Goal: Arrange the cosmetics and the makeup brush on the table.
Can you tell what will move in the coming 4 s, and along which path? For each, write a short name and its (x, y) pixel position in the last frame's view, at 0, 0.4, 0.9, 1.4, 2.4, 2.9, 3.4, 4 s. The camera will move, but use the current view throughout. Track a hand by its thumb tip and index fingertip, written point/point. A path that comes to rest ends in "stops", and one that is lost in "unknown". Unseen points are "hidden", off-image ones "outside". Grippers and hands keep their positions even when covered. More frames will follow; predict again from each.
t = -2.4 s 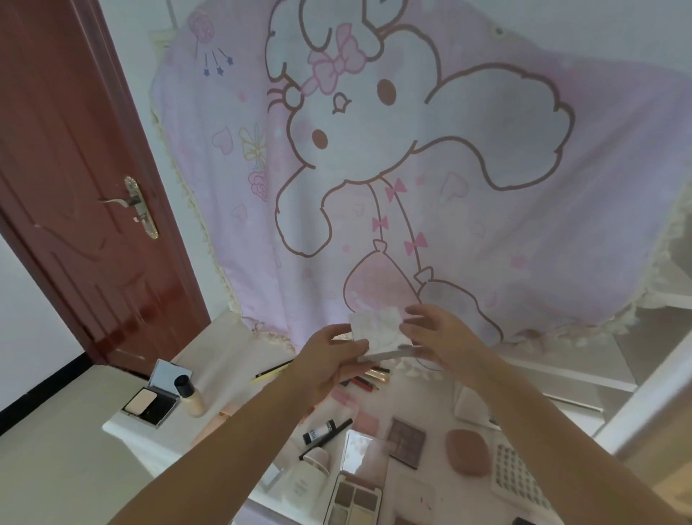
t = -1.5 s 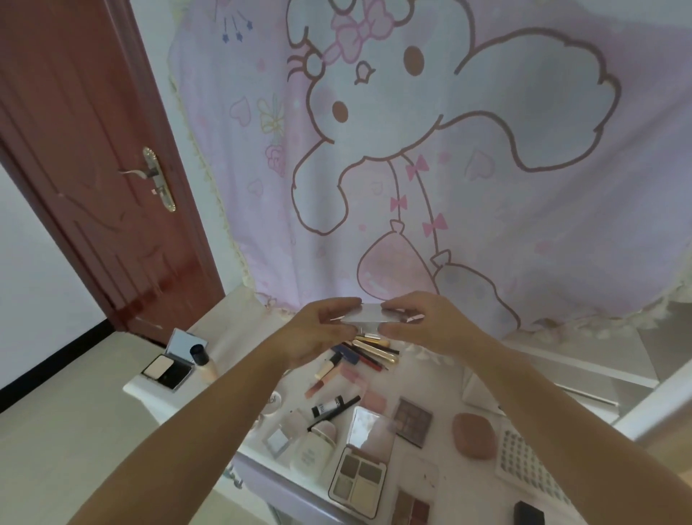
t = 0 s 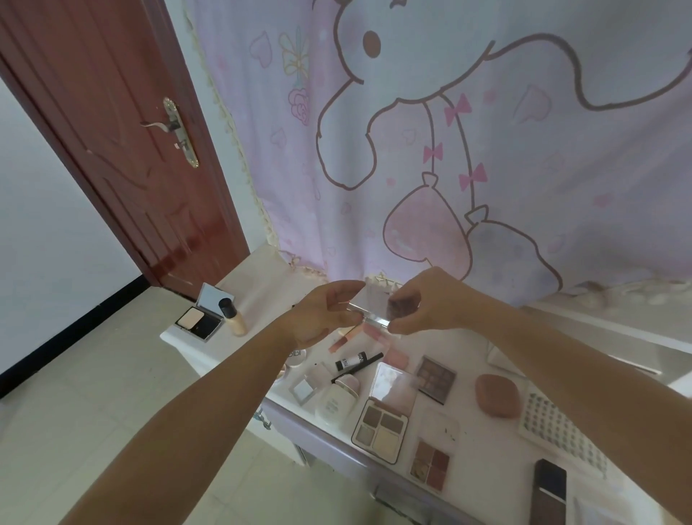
silver mirrored powder compact: (373, 303) (383, 314) (471, 417) (492, 479) (489, 470) stops
brown square bottle with black cap: (548, 494) (548, 494) (548, 494) (548, 494) (566, 513) (592, 407) (540, 361) (495, 351)
left hand: (359, 330)/(366, 295) (361, 333)/(373, 303) (436, 450)/(445, 410) (472, 505)/(464, 481) (463, 454)/(464, 439) (537, 420)/(531, 390) (489, 351)/(495, 323) (455, 346)/(458, 321)
right hand: (384, 324)/(397, 327) (389, 296)/(389, 308) (511, 374)/(498, 402) (524, 427)/(511, 451) (538, 476)/(547, 471) (554, 387)/(571, 379) (524, 368)/(536, 340) (542, 365)/(551, 340)

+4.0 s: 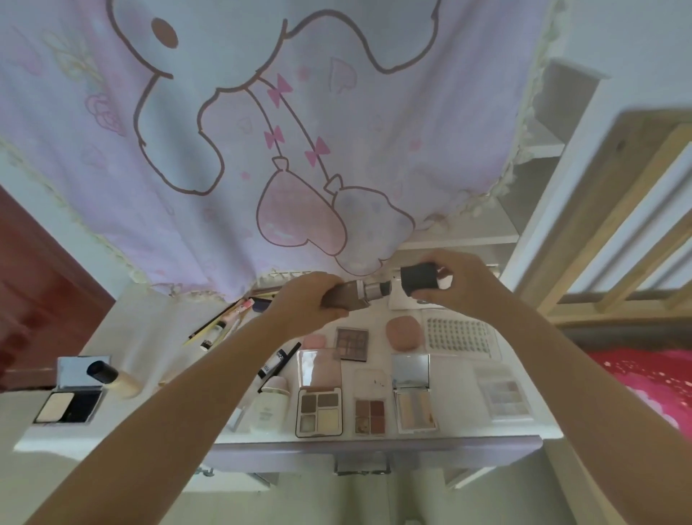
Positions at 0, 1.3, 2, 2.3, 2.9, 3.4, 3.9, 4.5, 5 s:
brown square bottle with black cap: (370, 291) (514, 363) (481, 380) (488, 376) stops
clear pastel eyeshadow palette: (504, 397) (504, 397) (506, 399) (525, 380) (534, 303) (515, 244) (525, 229) (534, 196) (564, 233)
left hand: (349, 304)/(346, 282) (494, 393)/(478, 380) (468, 402)/(454, 373) (489, 418)/(481, 407) (558, 331)/(498, 280) (526, 280)/(510, 220) (505, 224)/(514, 226) (514, 215)/(513, 204) (506, 208)/(515, 219)
right hand: (415, 290)/(415, 267) (505, 391)/(486, 365) (519, 424)/(492, 385) (537, 405)/(511, 373) (543, 330)/(509, 288) (529, 254)/(514, 241) (529, 226)/(532, 226) (538, 182)/(536, 182) (542, 212)/(545, 212)

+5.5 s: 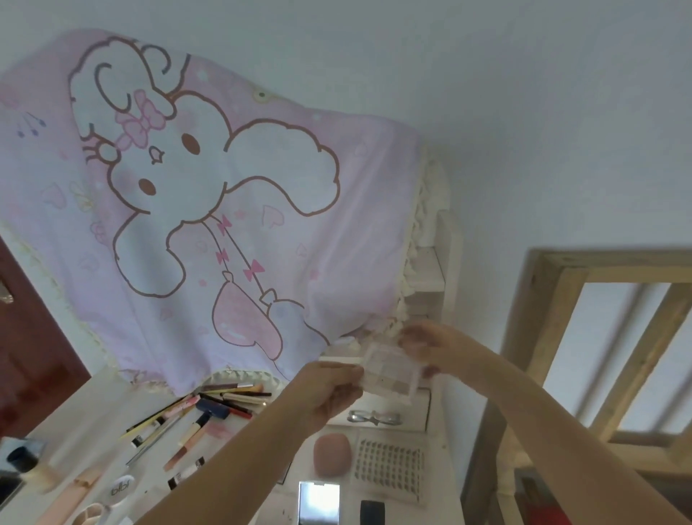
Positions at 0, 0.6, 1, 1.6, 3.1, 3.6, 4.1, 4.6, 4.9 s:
clear pastel eyeshadow palette: (389, 370) (367, 314) (377, 339) outside outside outside outside outside outside
clear false eyelash case: (388, 467) (388, 467) (388, 467) (388, 467) (388, 467) (382, 460) (408, 451) (428, 441) (390, 435)
left hand: (366, 374)/(368, 376) (360, 321)/(353, 295) (356, 356)/(368, 329) outside/(404, 513) outside outside outside (402, 484)/(364, 438) (365, 454)/(327, 382)
right hand: (394, 349)/(391, 336) (379, 315)/(364, 295) (398, 282)/(383, 313) (435, 462)/(438, 496) (437, 479)/(447, 491) (398, 509)/(386, 437) (412, 478)/(399, 430) (446, 487)/(406, 413) (407, 464)/(361, 403)

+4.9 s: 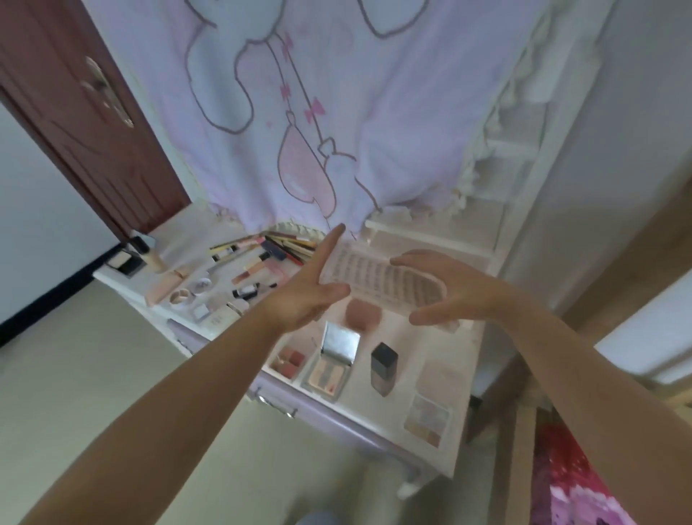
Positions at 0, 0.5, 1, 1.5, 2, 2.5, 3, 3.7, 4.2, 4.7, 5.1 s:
clear false eyelash case: (387, 281) (196, 248) (38, 254) (126, 201) (153, 202) (164, 228) (162, 232) stops
rounded pink powder compact: (363, 314) (363, 314) (363, 314) (363, 314) (363, 314) (363, 314) (363, 314) (363, 314) (359, 307) (336, 253) (359, 209)
left hand: (356, 291)/(353, 231) (206, 249)/(213, 217) outside/(74, 230) (97, 191)/(124, 195) (146, 194)/(155, 199) (157, 215)/(165, 217) (154, 216)/(162, 216) (257, 234)/(267, 228) (287, 257)/(298, 250) (326, 240)/(324, 245) (348, 198)/(360, 202)
right hand: (407, 322)/(384, 262) (204, 276)/(222, 243) (118, 190)/(132, 218) (184, 189)/(174, 184) (189, 183)/(190, 181) (203, 215)/(205, 221) (197, 216)/(207, 223) (286, 242)/(302, 238) (339, 304)/(378, 300) (313, 268)/(338, 233) (367, 230)/(370, 188)

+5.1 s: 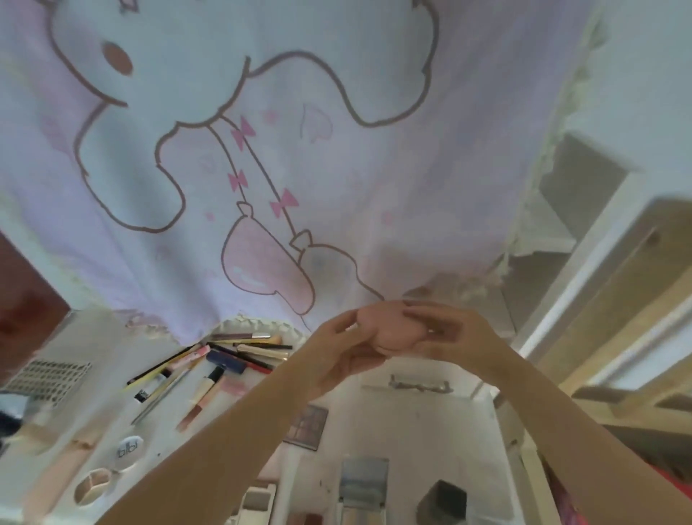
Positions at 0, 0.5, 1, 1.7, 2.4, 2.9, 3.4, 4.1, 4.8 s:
rounded pink powder compact: (390, 327) (401, 303) (415, 293) (425, 321) (450, 373) (452, 425) (480, 428) (475, 426) (467, 425)
left hand: (387, 324)/(390, 319) (392, 291)/(391, 283) (377, 275)/(408, 284) (426, 339)/(420, 303) (426, 414)/(431, 352) (436, 459)/(441, 408) (463, 446)/(458, 423) (458, 427)/(448, 404) (283, 381)/(283, 361)
right hand: (406, 352)/(400, 300) (412, 322)/(404, 275) (407, 299)/(408, 278) (426, 332)/(402, 296) (453, 323)/(443, 322) (480, 391)/(466, 384) (491, 388)/(479, 388) (494, 393)/(487, 406) (327, 374)/(330, 368)

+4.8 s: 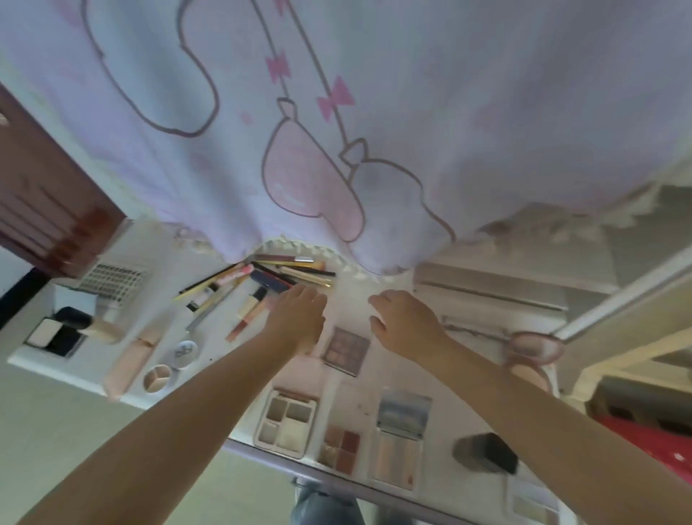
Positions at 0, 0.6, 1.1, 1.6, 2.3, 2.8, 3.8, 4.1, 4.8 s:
dark nine-pan eyeshadow palette: (346, 351) (330, 324) (305, 234) (304, 182) (309, 190) (385, 261) (475, 377) (474, 381) (468, 362)
left hand: (325, 310)/(325, 290) (282, 303)/(291, 273) (292, 244)/(314, 204) (290, 165)/(301, 157) (303, 218)/(306, 166) (369, 287)/(385, 240) (459, 385)/(458, 366) (460, 375)/(449, 363) (284, 298)/(292, 285)
right hand: (372, 309)/(374, 302) (318, 350)/(334, 316) (313, 275)/(301, 218) (328, 245)/(312, 192) (320, 224)/(325, 181) (395, 279)/(397, 249) (498, 338)/(495, 342) (499, 339)/(504, 341) (339, 322)/(341, 319)

